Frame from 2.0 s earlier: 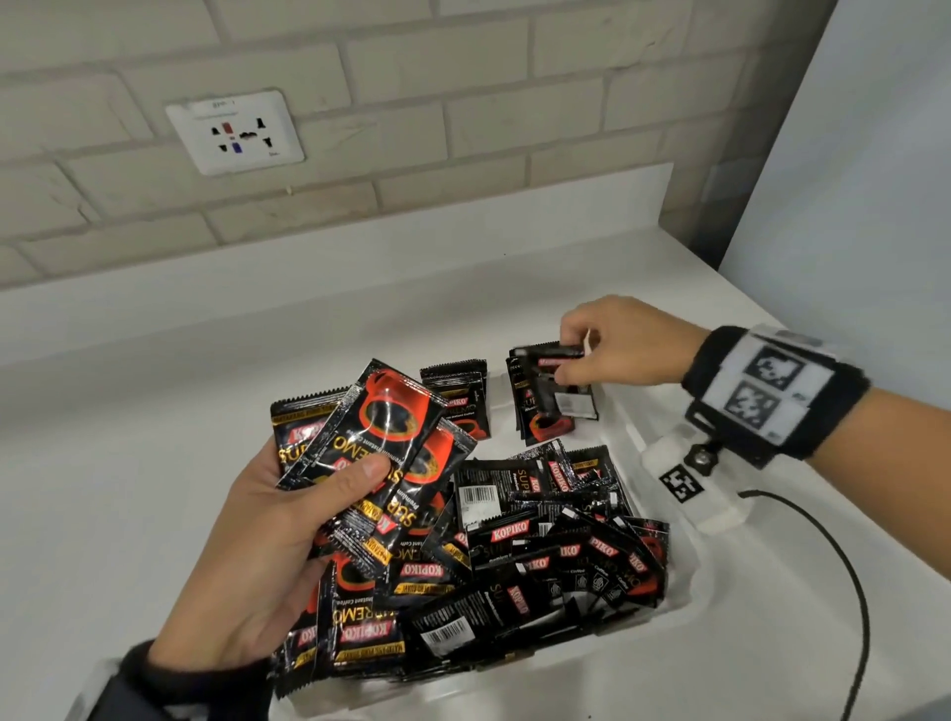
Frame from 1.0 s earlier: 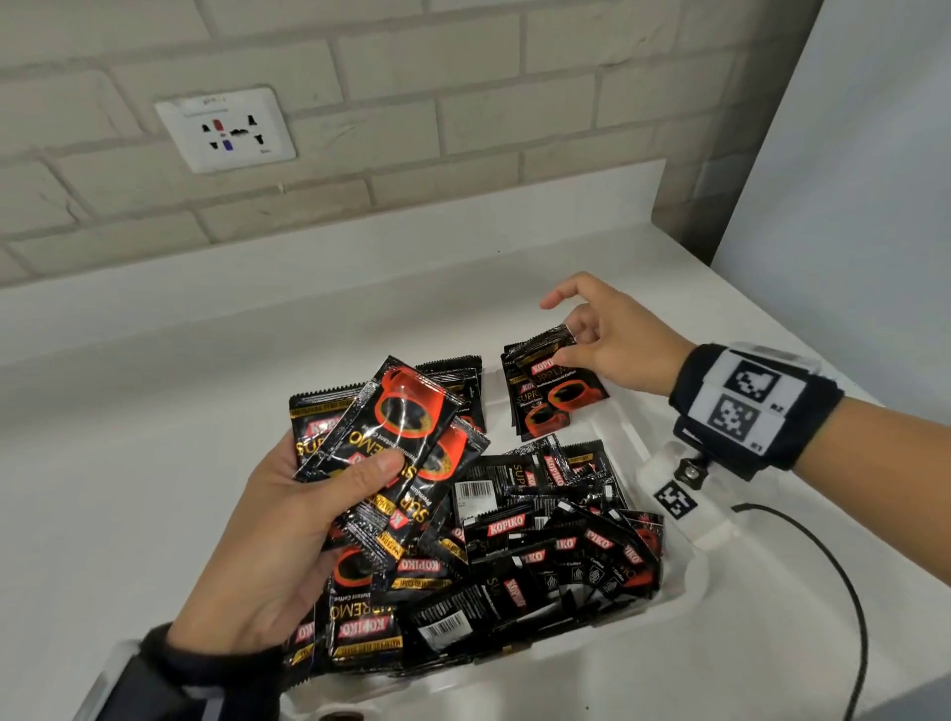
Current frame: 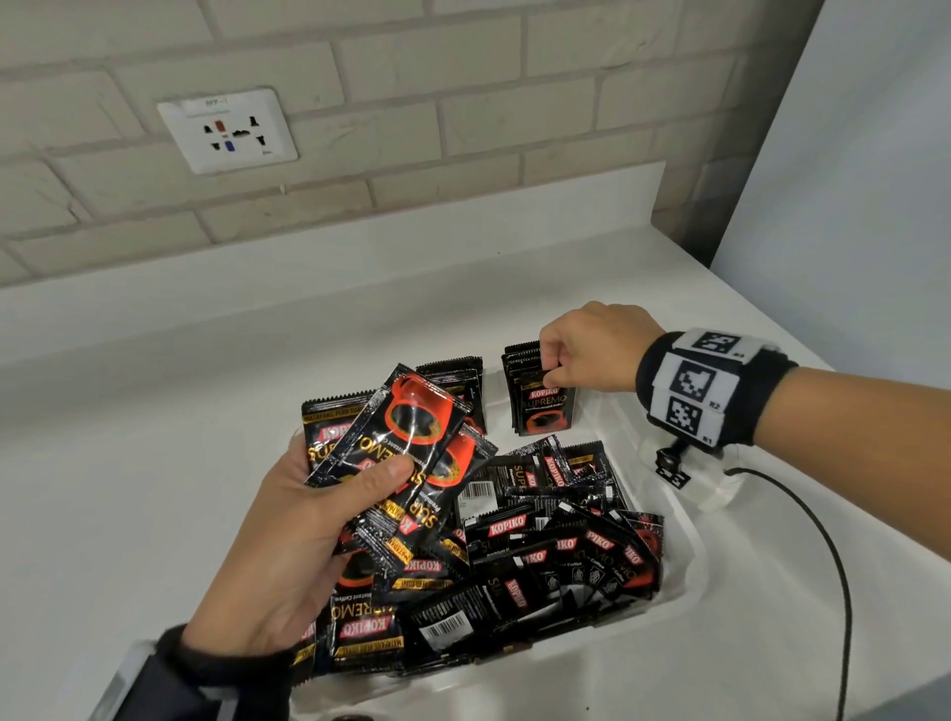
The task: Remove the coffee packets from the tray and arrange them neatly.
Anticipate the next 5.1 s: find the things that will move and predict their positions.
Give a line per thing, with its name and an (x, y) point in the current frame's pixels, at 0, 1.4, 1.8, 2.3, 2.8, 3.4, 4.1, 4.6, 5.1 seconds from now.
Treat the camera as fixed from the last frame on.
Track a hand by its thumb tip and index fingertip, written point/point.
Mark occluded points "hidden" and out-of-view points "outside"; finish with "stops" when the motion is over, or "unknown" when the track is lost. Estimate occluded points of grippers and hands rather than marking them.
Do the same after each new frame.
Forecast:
small bunch of black Kopiko coffee packets: (392, 461) (398, 431) (404, 433) (389, 423) (345, 419) (359, 419) (378, 407) (374, 398) (257, 392)
black Kopiko coffee packet: (389, 437) (499, 423) (505, 454) (537, 399) (546, 398) (536, 406) stops
black Kopiko coffee packet: hidden hidden hidden (435, 435) (390, 430) (401, 432) (471, 375) (466, 415) (451, 401)
left hand: (412, 560)/(402, 431) (458, 447)/(445, 405) (474, 455)/(458, 412) (437, 424)/(416, 403) (386, 424)/(370, 395) (396, 425)/(381, 399) (438, 408)/(433, 374) (435, 397)/(417, 367) (266, 333)/(307, 350)
right hand: (537, 374)/(544, 371) (483, 433)/(511, 421) (480, 491)/(513, 462) (529, 363)/(528, 357) (555, 382)/(556, 377) (554, 358)/(556, 334) (481, 398)/(485, 370) (442, 363)/(429, 352) (447, 364)/(447, 369)

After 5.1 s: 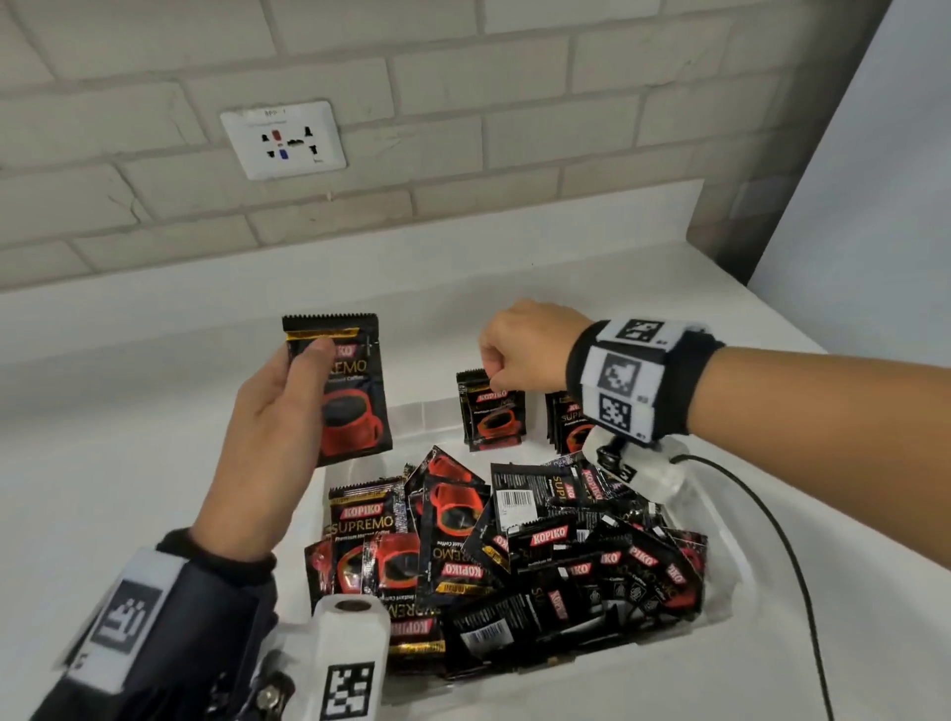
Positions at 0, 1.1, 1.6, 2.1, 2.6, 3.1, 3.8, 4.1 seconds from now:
small bunch of black Kopiko coffee packets: (340, 389) (490, 396) (494, 413) stops
left hand: (329, 334)/(367, 352) (480, 387)/(467, 369) (483, 414)/(465, 392) (487, 417)/(456, 382) (488, 416)/(458, 380) (485, 423)/(467, 358) (484, 391)/(456, 343) (464, 388)/(455, 352)
right hand: (490, 372)/(489, 376) (511, 355)/(493, 361) (495, 380)/(497, 381) (498, 382)/(499, 383) (516, 412)/(494, 426) (452, 452)/(484, 447) (524, 388)/(515, 402) (629, 523)/(575, 444)

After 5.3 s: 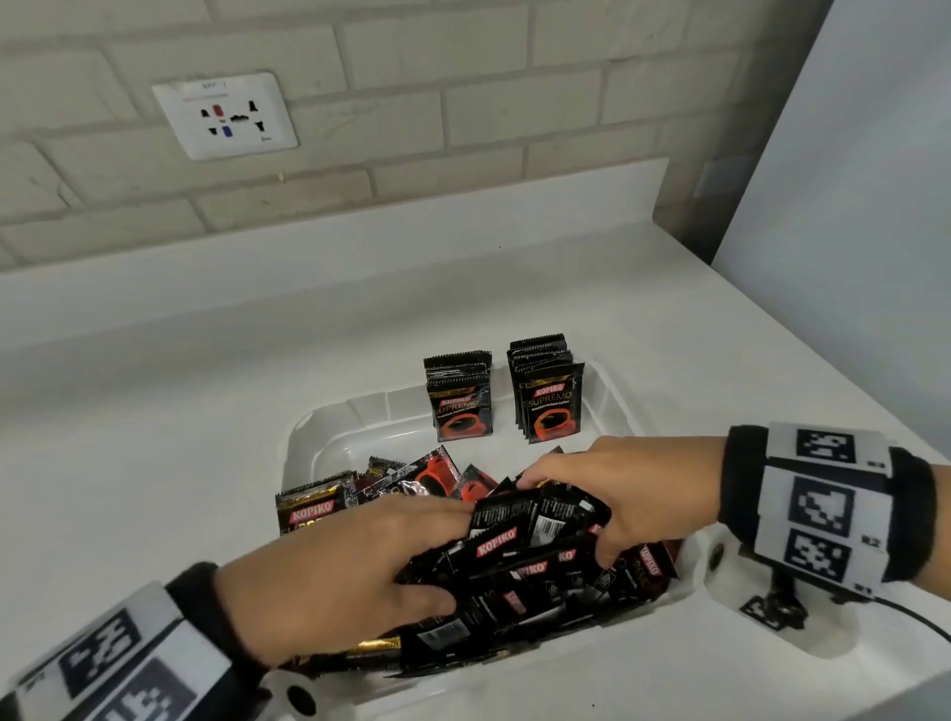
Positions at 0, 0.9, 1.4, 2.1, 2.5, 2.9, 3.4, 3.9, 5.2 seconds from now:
large bunch of black Kopiko coffee packets: (542, 523) (620, 476) (681, 421) (563, 362) (519, 377) (524, 410) (514, 458) (521, 449) (163, 448)
black Kopiko coffee packet: hidden hidden hidden hidden hidden hidden (599, 419) (657, 431) (368, 404)
left hand: (485, 605)/(519, 518) (479, 571)/(474, 587) (477, 587)/(462, 607) (437, 454)/(425, 320) (554, 385)/(524, 339) (571, 434)/(504, 371) (537, 452)/(495, 398) (553, 437)/(500, 387) (128, 423)/(170, 388)
right hand: (582, 558)/(510, 478) (620, 505)/(560, 421) (699, 456)/(653, 381) (594, 405)/(554, 336) (489, 446)/(489, 351) (526, 487)/(548, 369) (597, 451)/(573, 392) (658, 399)/(638, 384) (353, 382)/(358, 376)

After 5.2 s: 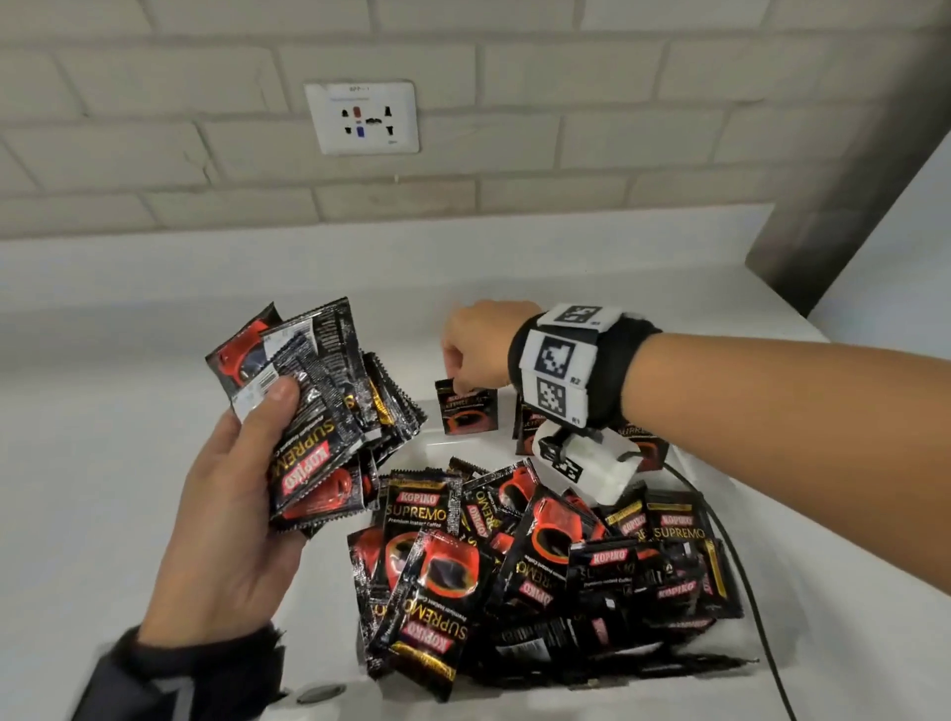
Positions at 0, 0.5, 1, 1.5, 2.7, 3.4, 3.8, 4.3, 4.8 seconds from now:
large bunch of black Kopiko coffee packets: (309, 416) (331, 414) (338, 413) (363, 418) (491, 420) (403, 387) (277, 379) (274, 386) (281, 392)
black Kopiko coffee packet: hidden hidden hidden hidden (549, 365) (596, 257) (527, 315) (498, 369) (458, 399)
black Kopiko coffee packet: hidden hidden hidden hidden hidden (424, 355) (303, 336) (298, 347) (305, 354)
left hand: (287, 388)/(316, 362) (317, 386)/(343, 355) (319, 392)/(346, 365) (361, 399)/(354, 372) (518, 414)/(507, 385) (421, 387)/(408, 347) (292, 361)/(292, 344) (287, 370)/(284, 347) (294, 375)/(292, 351)
right hand: (451, 382)/(455, 377) (450, 389)/(450, 383) (461, 393)/(452, 367) (437, 306)/(423, 305) (551, 381)/(564, 376) (601, 288)/(579, 272) (540, 274)/(512, 285) (466, 341)/(447, 331) (458, 379)/(446, 364)

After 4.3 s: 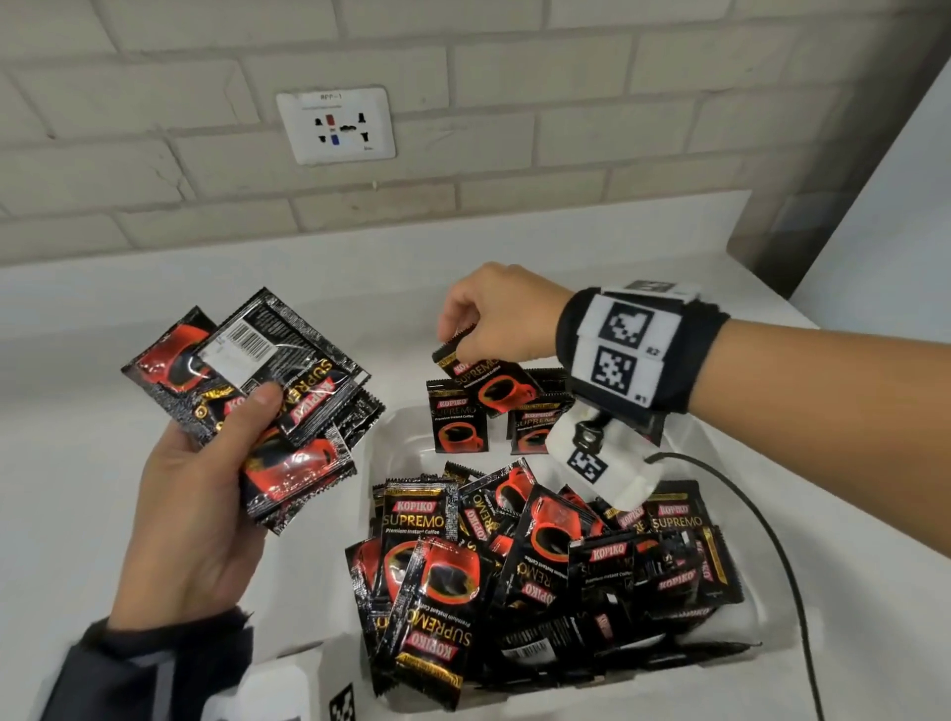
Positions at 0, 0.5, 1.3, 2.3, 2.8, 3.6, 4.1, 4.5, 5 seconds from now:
large bunch of black Kopiko coffee packets: (260, 404) (269, 410) (288, 411) (423, 406) (436, 429) (314, 394) (229, 401) (248, 396) (266, 398)
black Kopiko coffee packet: (487, 372) (449, 404) (456, 418) hidden hidden (472, 432) hidden hidden hidden
black Kopiko coffee packet: (282, 363) (290, 369) (313, 372) (472, 379) (511, 384) (476, 356) (457, 421) stops
black Kopiko coffee packet: hidden hidden hidden hidden (442, 453) (346, 426) (264, 427) (280, 424) (296, 424)
left hand: (273, 387)/(268, 363) (281, 392)/(277, 368) (302, 397)/(296, 366) (479, 410)/(433, 362) (459, 418)/(460, 397) (366, 395)/(336, 350) (274, 413)/(251, 346) (292, 408)/(270, 347) (308, 409)/(278, 355)
right hand: (454, 346)/(434, 336) (449, 384)/(435, 370) (459, 391)/(455, 377) (469, 386)/(497, 368) (553, 351)/(516, 378) (484, 326)/(483, 308) (451, 375)/(450, 377) (447, 389)/(460, 386) (446, 394)/(452, 368)

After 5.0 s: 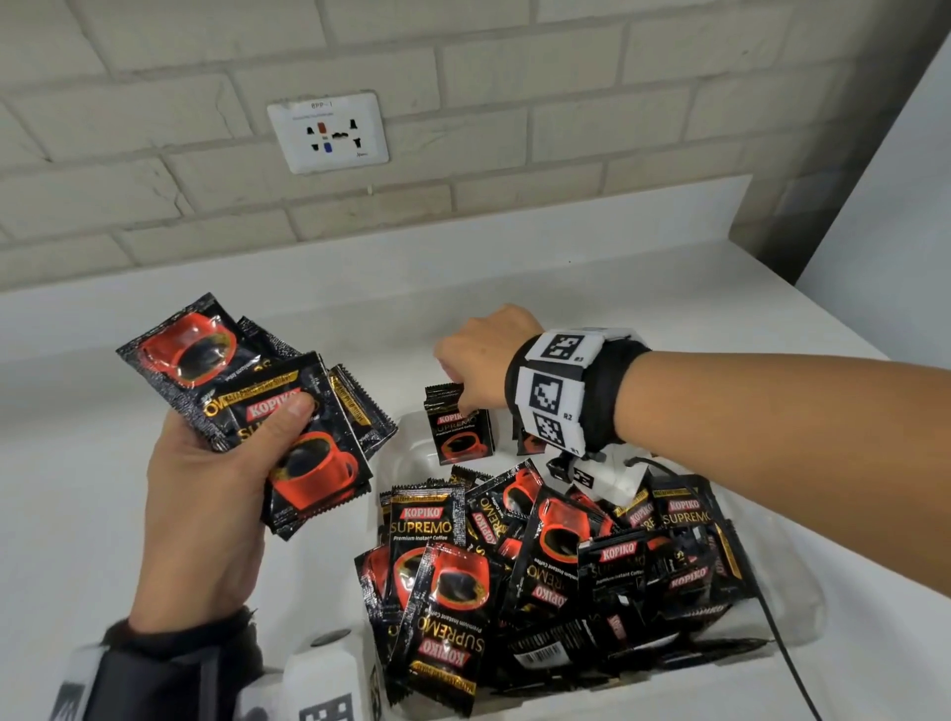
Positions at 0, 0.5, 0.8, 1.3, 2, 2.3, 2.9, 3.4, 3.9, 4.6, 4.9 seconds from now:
large bunch of black Kopiko coffee packets: (267, 413) (339, 367) (358, 378) (328, 379) (272, 399) (279, 400) (291, 402) (299, 400) (349, 330) (417, 367) (429, 362)
black Kopiko coffee packet: (297, 439) (384, 394) (445, 360) (496, 335) (458, 423) (459, 431) (458, 430) (462, 433) hidden hidden hidden
left hand: (308, 422)/(278, 369) (419, 367)/(355, 322) (412, 367)/(384, 338) (373, 376)/(342, 330) (307, 390)/(284, 345) (314, 391)/(293, 349) (332, 395)/(307, 354) (335, 394)/(311, 350) (412, 343)/(361, 302) (489, 423)/(476, 391) (513, 402)/(467, 349)
right hand: (450, 397)/(454, 371) (367, 437)/(386, 361) (418, 400)/(415, 352) (483, 362)/(475, 297) (450, 392)/(435, 379) (446, 417)/(448, 398) (459, 396)/(462, 389) (460, 368)/(452, 363) (392, 421)/(398, 321) (424, 361)/(423, 316) (428, 377)/(427, 325)

